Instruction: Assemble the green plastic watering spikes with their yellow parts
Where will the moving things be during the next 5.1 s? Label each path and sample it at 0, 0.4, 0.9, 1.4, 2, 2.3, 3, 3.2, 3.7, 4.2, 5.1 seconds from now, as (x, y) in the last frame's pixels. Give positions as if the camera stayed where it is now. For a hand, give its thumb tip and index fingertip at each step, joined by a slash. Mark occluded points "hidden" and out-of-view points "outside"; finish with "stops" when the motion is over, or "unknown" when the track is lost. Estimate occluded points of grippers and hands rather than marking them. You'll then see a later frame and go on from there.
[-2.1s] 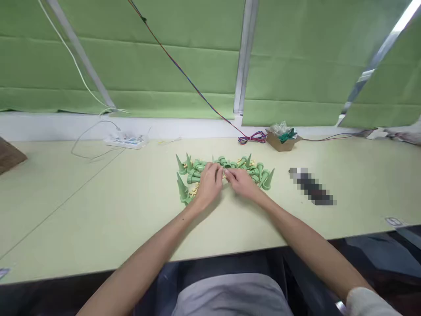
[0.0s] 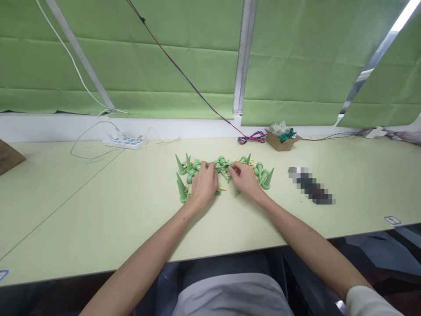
green plastic watering spike: hidden hidden hidden hidden (216, 164) (223, 173) (231, 178) stops
left hand: (215, 173)/(216, 169) (209, 175)/(211, 171) (205, 176)/(209, 176) (211, 169)/(211, 169) (221, 167)/(219, 170) (230, 175)/(227, 169) (209, 175)/(211, 167) (204, 176)/(209, 170) (211, 172)/(214, 170) (218, 178)/(227, 168) (226, 172)/(229, 161)
right hand: (230, 168)/(230, 174) (220, 183)/(218, 182) (218, 188)/(217, 192) (222, 182)/(228, 190) (228, 168)/(226, 170) (226, 168)/(227, 170) (233, 165)/(236, 170) (233, 166)/(237, 171) (235, 168)/(237, 174) (235, 167)/(237, 173) (231, 170)/(230, 158)

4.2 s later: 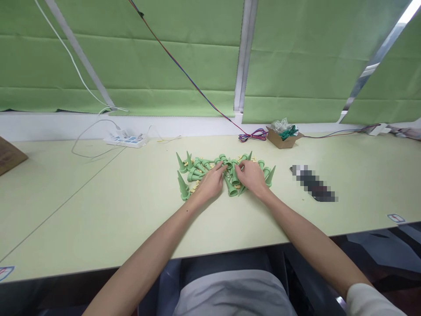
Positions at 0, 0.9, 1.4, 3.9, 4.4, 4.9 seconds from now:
green plastic watering spike: (226, 165) (229, 163) (229, 164) (253, 184) stops
left hand: (220, 176)/(228, 166) (227, 170)/(230, 159) (225, 165)/(226, 165) (250, 198)/(258, 188) stops
right hand: (236, 165)/(238, 171) (232, 168)/(231, 156) (229, 168)/(227, 163) unknown

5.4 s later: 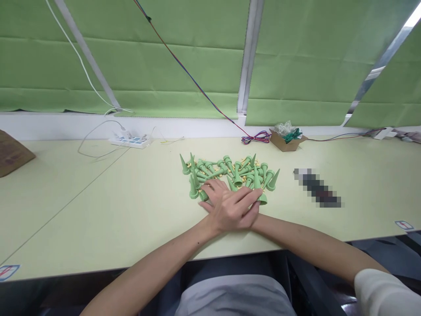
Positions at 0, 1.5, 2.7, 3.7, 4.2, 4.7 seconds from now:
green plastic watering spike: (258, 187) (261, 190) (262, 191) (261, 191) (260, 190) (242, 168)
left hand: (255, 201)/(264, 193) (252, 206)/(265, 200) (256, 206)/(266, 200) (257, 206)/(266, 199) (255, 205)/(265, 200) (236, 184)/(248, 179)
right hand: (199, 199)/(198, 188) (213, 152)/(221, 159) (234, 168)/(229, 167) (222, 181)/(219, 186) (217, 191)/(215, 192) (228, 193)/(230, 199)

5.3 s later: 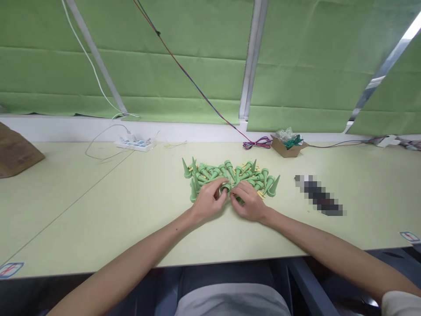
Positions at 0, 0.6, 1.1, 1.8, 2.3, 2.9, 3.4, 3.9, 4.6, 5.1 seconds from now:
left hand: (226, 191)/(230, 184) (225, 198)/(236, 195) (227, 198)/(236, 190) (236, 192)/(233, 188) (236, 191)/(230, 182) (235, 191)/(230, 186) (231, 188)/(232, 187) (232, 184)/(228, 190) stops
right hand: (234, 197)/(232, 199) (236, 193)/(232, 194) (237, 188)/(232, 189) (238, 185)/(237, 188) (239, 184)/(237, 187) (240, 184)/(238, 187) (238, 186)/(236, 188) (238, 186)/(236, 189) (236, 188)/(233, 191) (235, 190)/(232, 192)

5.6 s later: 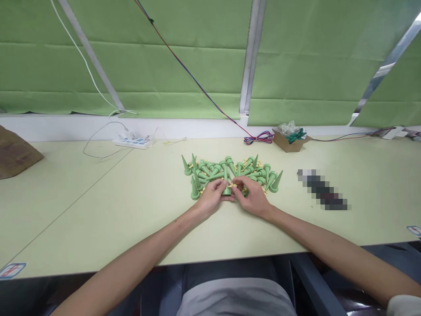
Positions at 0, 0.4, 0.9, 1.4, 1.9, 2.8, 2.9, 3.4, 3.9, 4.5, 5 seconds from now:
green plastic watering spike: (226, 184) (226, 184) (226, 184) (228, 180) (230, 182) (230, 183) (230, 183) (232, 184) (230, 187) (233, 191) (231, 183)
small yellow plastic valve: (232, 185) (232, 186) (232, 185) (233, 183) (235, 183) (236, 183) (236, 183) (237, 182) (235, 181) (236, 181) (236, 177)
left hand: (232, 179)/(231, 188) (231, 179)/(231, 187) (232, 181)/(227, 189) (233, 184)/(230, 189) (232, 186)/(228, 193) (228, 184)/(232, 180) (229, 183)/(229, 182) (230, 181)/(224, 200) (229, 180)/(228, 197) (233, 184)/(225, 196) (233, 185)/(228, 193)
right hand: (235, 188)/(232, 185) (234, 188)/(231, 183) (235, 187)/(232, 181) (236, 184)/(235, 186) (238, 183)/(238, 189) (239, 180)/(239, 185) (239, 180)/(239, 185) (240, 179)/(240, 185) (238, 180)/(236, 185) (239, 178)/(238, 184) (240, 175)/(238, 184)

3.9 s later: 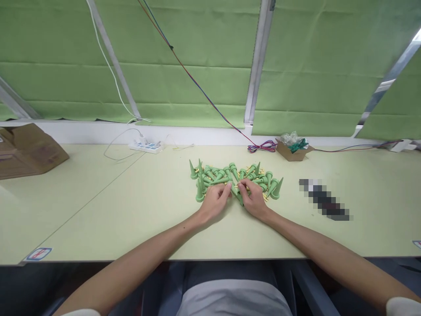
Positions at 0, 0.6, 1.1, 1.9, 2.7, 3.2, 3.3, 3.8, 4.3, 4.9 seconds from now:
green plastic watering spike: (234, 190) (236, 195) (234, 187) (234, 180) (232, 183) (234, 186) (235, 185) (234, 182) stops
left hand: (232, 183)/(231, 200) (236, 187)/(229, 199) (236, 189)/(231, 197) (234, 188)/(231, 187) (229, 176)/(234, 203) (233, 182)/(234, 200) (234, 184)/(231, 199) (238, 190)/(231, 195) (235, 190)/(238, 186) (235, 187)/(231, 183)

